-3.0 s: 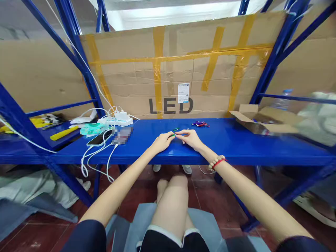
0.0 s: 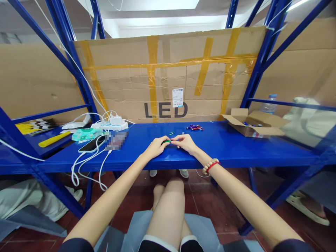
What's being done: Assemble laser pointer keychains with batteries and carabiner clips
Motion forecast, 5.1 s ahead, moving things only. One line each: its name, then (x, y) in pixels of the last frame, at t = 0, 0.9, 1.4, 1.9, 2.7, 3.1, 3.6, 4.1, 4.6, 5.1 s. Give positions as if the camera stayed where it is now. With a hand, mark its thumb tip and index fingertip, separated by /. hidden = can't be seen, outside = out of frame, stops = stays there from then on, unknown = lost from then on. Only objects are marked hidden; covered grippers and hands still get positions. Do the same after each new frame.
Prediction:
right hand: (170, 142)/(170, 141) (168, 141)/(172, 145) (170, 138)/(170, 143) (170, 143)/(172, 147) (170, 141)/(174, 145) (171, 141)/(172, 144) (168, 144)/(170, 143) (171, 138)/(170, 137) (172, 136)/(171, 137) (175, 135)/(171, 133)

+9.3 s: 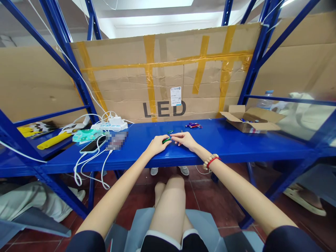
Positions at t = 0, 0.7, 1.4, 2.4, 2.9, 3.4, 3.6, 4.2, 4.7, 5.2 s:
green laser pointer body: (166, 140) (166, 134) (170, 130) (173, 132) (174, 133) (175, 135) (175, 133) (173, 131) stops
left hand: (171, 141)/(171, 142) (171, 132)/(170, 137) (172, 129)/(173, 134) (173, 132)/(177, 133) (173, 133)/(177, 134) (172, 135)/(178, 134) (171, 134)/(178, 131) (173, 131)/(177, 131) stops
right hand: (171, 139)/(170, 136) (172, 129)/(172, 129) (176, 126)/(175, 129) (176, 129)/(177, 131) (176, 132)/(177, 133) (176, 134)/(178, 135) (176, 133)/(179, 136) (176, 131)/(176, 129) (177, 130)/(178, 132) (174, 132)/(176, 136)

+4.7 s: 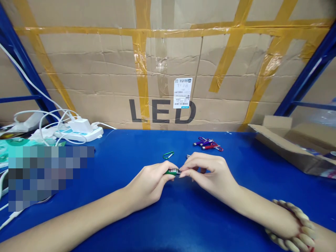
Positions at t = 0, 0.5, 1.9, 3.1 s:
green laser pointer body: (171, 172) (170, 170) (165, 145) (162, 142)
silver end cap: (179, 172) (177, 171) (192, 156) hidden
left hand: (171, 174)/(178, 176) (172, 172)/(179, 172) (170, 145)/(166, 152) (186, 148)/(166, 145)
right hand: (181, 170)/(181, 174) (173, 172)/(177, 176) (200, 160)/(198, 160) (177, 148)/(173, 151)

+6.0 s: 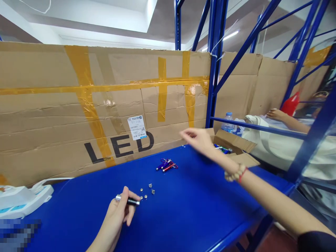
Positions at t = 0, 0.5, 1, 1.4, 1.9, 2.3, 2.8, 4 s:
black laser pointer body: (128, 201) (128, 220) (121, 209) (126, 195) (134, 201) (132, 198) (134, 195) (132, 200)
left hand: (133, 184)/(140, 200) (133, 189)/(133, 229) (122, 181)/(125, 214) (133, 185)/(136, 195) (142, 198)/(145, 194) stops

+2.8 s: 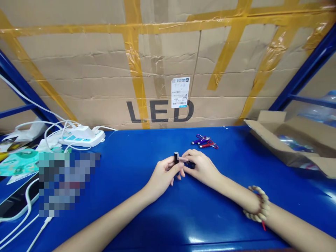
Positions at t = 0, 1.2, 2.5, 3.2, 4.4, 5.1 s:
left hand: (184, 162)/(187, 160) (182, 162)/(186, 161) (178, 162)/(181, 163) (180, 167)/(183, 166) (179, 165)/(183, 166) (182, 164)/(184, 162)
right hand: (181, 164)/(182, 165) (187, 162)/(181, 161) (179, 169)/(178, 169) (183, 163)/(179, 162) (182, 165)/(180, 165) (187, 158)/(183, 155)

